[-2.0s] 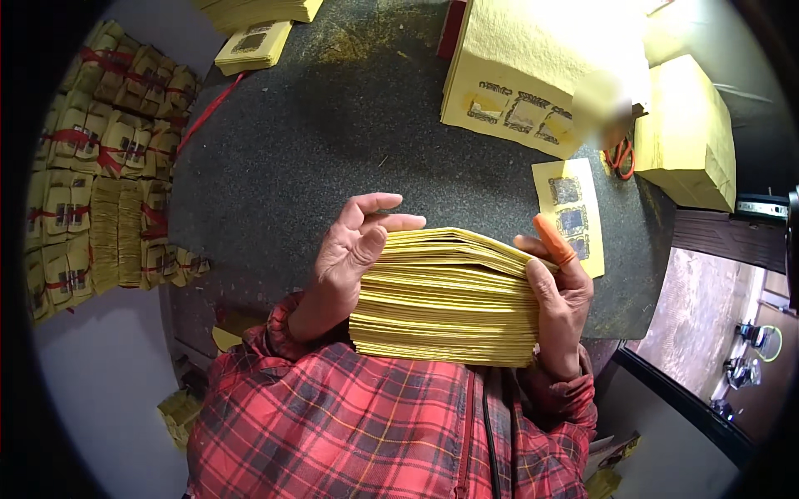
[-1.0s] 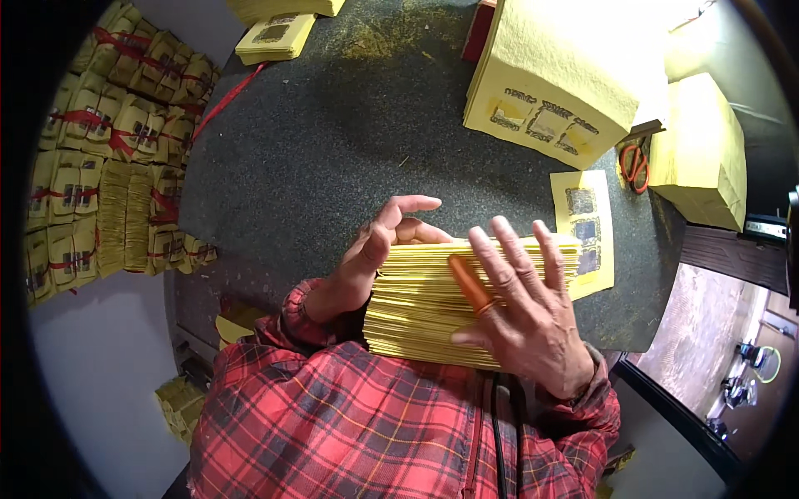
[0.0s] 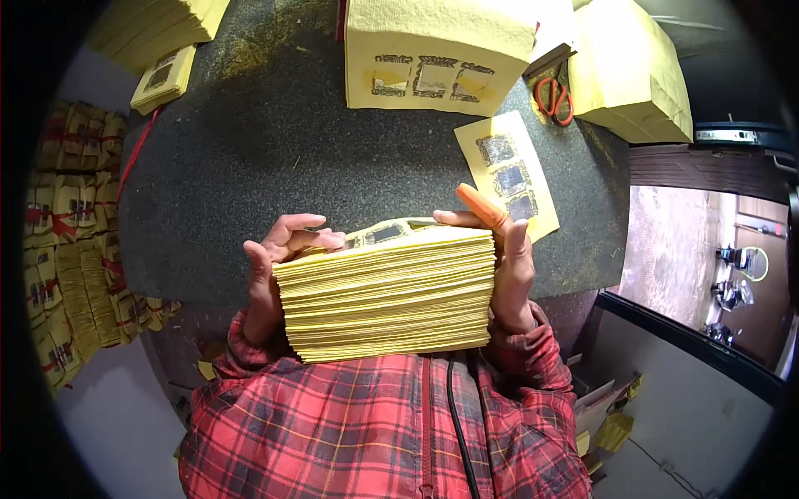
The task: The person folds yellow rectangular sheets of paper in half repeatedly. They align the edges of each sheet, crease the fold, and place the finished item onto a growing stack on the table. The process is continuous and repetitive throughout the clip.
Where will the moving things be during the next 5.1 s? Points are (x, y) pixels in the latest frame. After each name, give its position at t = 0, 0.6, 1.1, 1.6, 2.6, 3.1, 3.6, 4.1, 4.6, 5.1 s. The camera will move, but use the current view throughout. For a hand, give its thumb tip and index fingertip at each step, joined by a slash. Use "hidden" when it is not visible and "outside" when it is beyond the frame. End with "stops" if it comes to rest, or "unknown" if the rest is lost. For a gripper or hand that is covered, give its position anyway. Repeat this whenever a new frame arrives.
thick stack of folded yellow paper: (387, 293) (387, 312) (385, 323) (379, 219) (374, 218) (374, 220) (361, 230) (343, 278) (371, 177) (391, 171)
left hand: (237, 243)/(319, 219) (260, 265)/(344, 260) (324, 344)/(332, 287) (308, 228)/(316, 207) (319, 222)/(307, 212) (373, 238)/(386, 174) (353, 274)/(338, 198) (315, 292)/(320, 274) (328, 216)/(302, 172) (329, 224)/(300, 187)
right hand: (524, 222)/(461, 193) (521, 263)/(454, 242) (485, 340)/(462, 292) (467, 209)/(476, 164) (367, 225)/(366, 173) (395, 206)/(399, 159) (386, 205)/(391, 154) (371, 257)/(365, 199) (427, 207)/(455, 128) (453, 186)/(460, 162)

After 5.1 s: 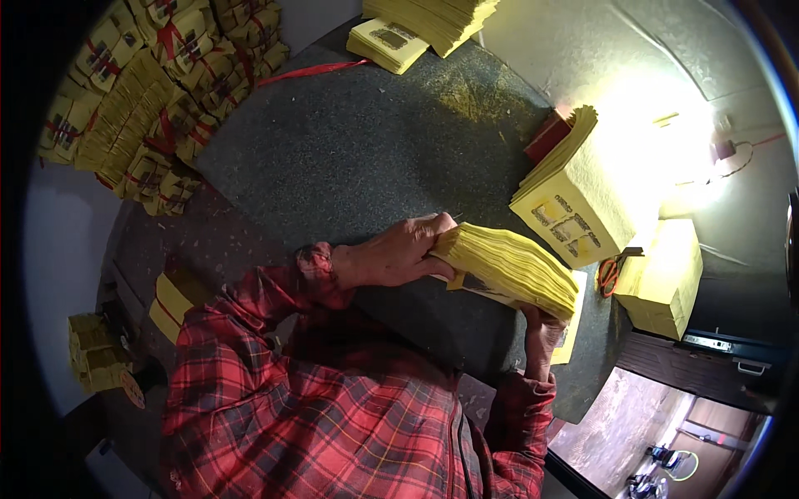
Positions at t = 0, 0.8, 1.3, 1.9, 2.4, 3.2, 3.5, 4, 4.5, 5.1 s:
thick stack of folded yellow paper: (506, 268) (405, 72) (386, 50) (376, 53) (399, 40) stops
yellow paper sheet with foil squares: (569, 327) (569, 327) (569, 327) (569, 327) (553, 319) (528, 317) (509, 301) (521, 271) (510, 266) (513, 266)
left hand: (452, 277)/(448, 235) (348, 49)/(344, 44) (341, 23)/(334, 33) (331, 23)/(321, 23) (425, 189)/(425, 189) (497, 277)/(521, 239) (486, 262)/(481, 255) (467, 245)/(467, 224) (460, 250)/(466, 219) (473, 243)/(482, 212)
right hand: (524, 301)/(535, 287) (437, 103)/(437, 110) (418, 61)/(415, 77) (427, 83)/(435, 85) (560, 328)/(579, 317) (530, 313)/(523, 310) (516, 300)/(503, 301) (539, 312)/(560, 292) (501, 290)/(521, 274) (504, 292)/(519, 278)

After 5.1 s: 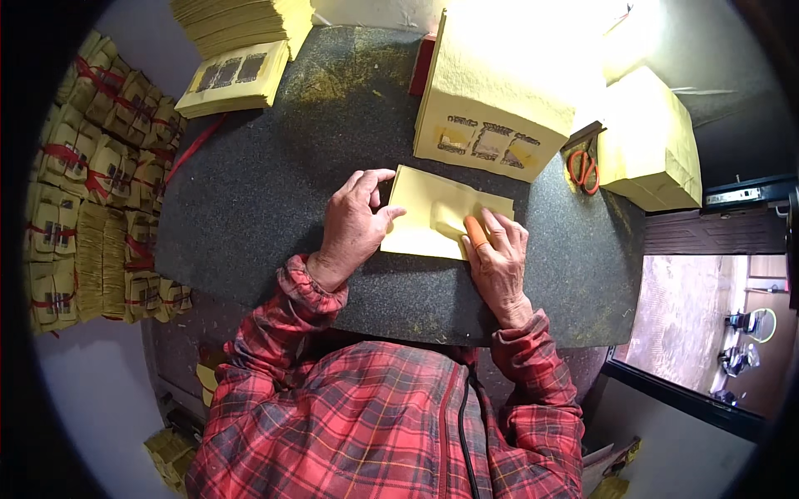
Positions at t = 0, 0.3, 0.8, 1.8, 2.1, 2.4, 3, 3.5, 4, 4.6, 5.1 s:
yellow paper sheet with foil squares: (443, 215) (445, 218) (456, 228) (453, 228) (452, 227) (454, 227) (448, 227) (453, 227) (464, 219) (472, 204) hidden
yellow paper sheet with foil squares: hidden hidden hidden hidden hidden hidden (496, 103) (496, 103) (496, 103) (494, 87) (458, 207)
left hand: (400, 210)/(390, 176) (403, 211)/(394, 199) (413, 208)/(399, 208) (408, 225)/(397, 205) (410, 224)/(400, 200) (409, 223)/(403, 200) (404, 217)/(397, 186) (426, 243)/(435, 214) (432, 259)/(439, 225) (429, 241)/(438, 199) (431, 253)/(432, 202)
right hand: (466, 241)/(471, 221) (468, 243)/(474, 222) (510, 238)/(546, 207) (496, 232)/(526, 203) (496, 227)/(527, 200) (498, 234)/(520, 201) (463, 219)/(471, 180) (476, 240)/(489, 200) (476, 241)/(482, 206) (521, 136)/(526, 96) (486, 182)/(493, 124)

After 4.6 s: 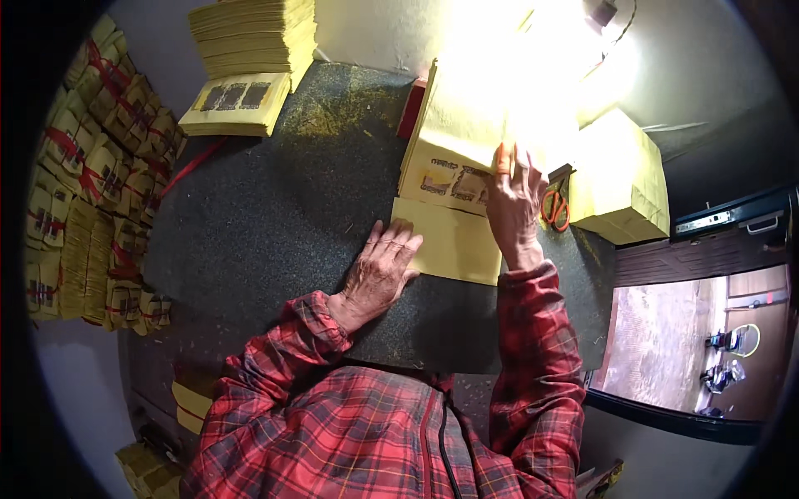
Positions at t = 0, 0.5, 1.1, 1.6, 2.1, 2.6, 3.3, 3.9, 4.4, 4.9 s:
yellow paper sheet with foil squares: (474, 135) (437, 245) hidden hidden hidden hidden hidden hidden hidden hidden
yellow paper sheet with foil squares: hidden (478, 135) (478, 135) (476, 167) (445, 245) hidden hidden hidden hidden hidden
yellow paper sheet with foil squares: hidden hidden hidden hidden (472, 134) (434, 245) hidden hidden hidden hidden
yellow paper sheet with foil squares: hidden hidden hidden hidden hidden (478, 132) (448, 210) (438, 238) (433, 238) (445, 229)
left hand: (409, 275)/(419, 237) (411, 287)/(414, 239) (412, 284)/(409, 232) (414, 284)/(409, 233) (411, 281)/(405, 227) (411, 283)/(402, 231) (410, 282)/(400, 229) (411, 274)/(393, 216) (408, 274)/(396, 221) (422, 252)/(413, 234)
right hand: (497, 180)/(503, 143) (463, 222)/(472, 169) (455, 266)/(454, 220) (482, 246)/(477, 224) (496, 175)/(498, 146) (461, 231)/(457, 187) (453, 248)/(453, 225) (477, 270)/(474, 252) (459, 256)/(467, 231) (477, 249)/(480, 232)

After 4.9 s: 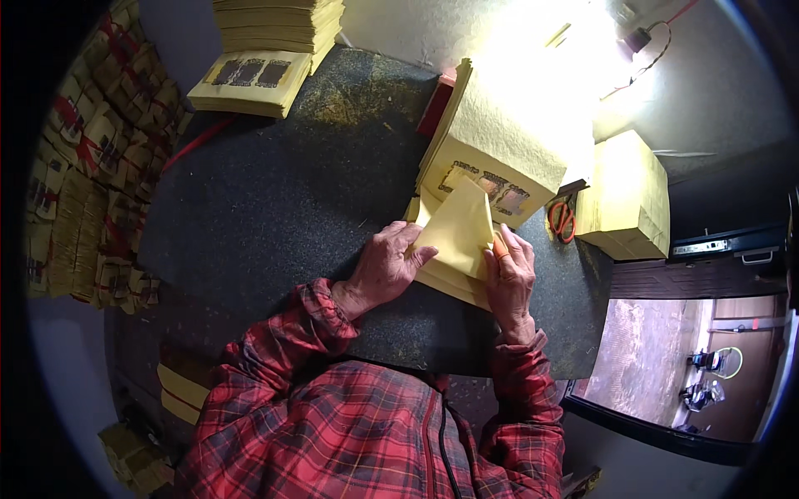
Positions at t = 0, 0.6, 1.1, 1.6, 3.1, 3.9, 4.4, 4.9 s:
yellow paper sheet with foil squares: (459, 231) (469, 244) (457, 256) (456, 267) (469, 255) (457, 257) stops
left hand: (436, 252)/(426, 233) (430, 262)/(423, 242) (405, 262)/(410, 243) (398, 261)/(401, 252) (419, 275)/(430, 249) (428, 276)/(437, 244) (427, 267)/(433, 233) (448, 202)/(435, 164)
right hand: (486, 253)/(491, 236) (661, 242)/(669, 234) (476, 266)/(508, 225) (448, 310)/(462, 264) (501, 291)/(513, 267) (463, 299)/(477, 265) (503, 198)/(527, 154) (521, 218)/(523, 198)

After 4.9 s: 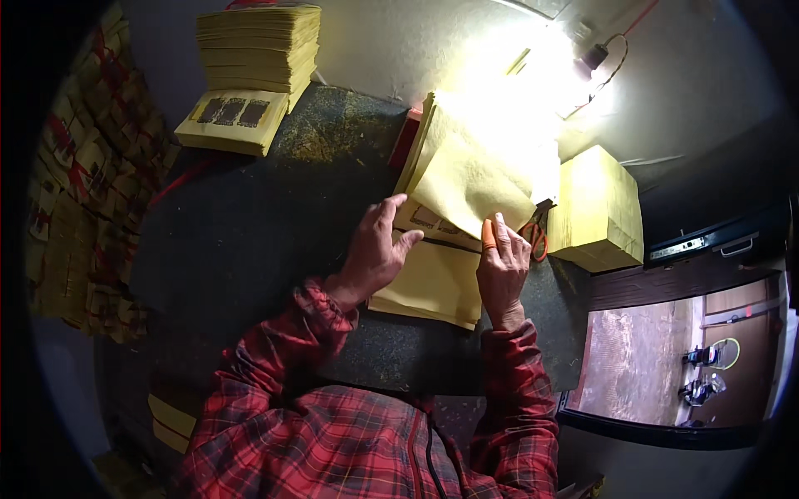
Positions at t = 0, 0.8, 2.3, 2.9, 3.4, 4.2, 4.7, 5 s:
yellow paper sheet with foil squares: (468, 187) (425, 267) hidden hidden hidden hidden hidden hidden
yellow paper sheet with foil squares: hidden (461, 161) (423, 258) (429, 274) (427, 270) hidden hidden hidden
yellow paper sheet with foil squares: hidden hidden (466, 166) (456, 174) (449, 170) (435, 232) (427, 267) (427, 267)
yellow paper sheet with foil squares: hidden hidden hidden hidden hidden (465, 159) (457, 163) (452, 179)
left hand: (416, 231)/(402, 196) (413, 178)/(407, 173) (415, 155)/(410, 163) (390, 218)/(379, 200) (393, 196)/(378, 166) (399, 167)/(387, 158) (410, 176)/(402, 172) (409, 169)/(404, 175)
right hand: (490, 241)/(489, 222) (480, 202)/(479, 171) (447, 295)/(450, 279) (466, 290)/(489, 258) (471, 185)/(489, 152) (471, 261)/(476, 246) (478, 178)/(491, 156) (487, 191)/(492, 174)

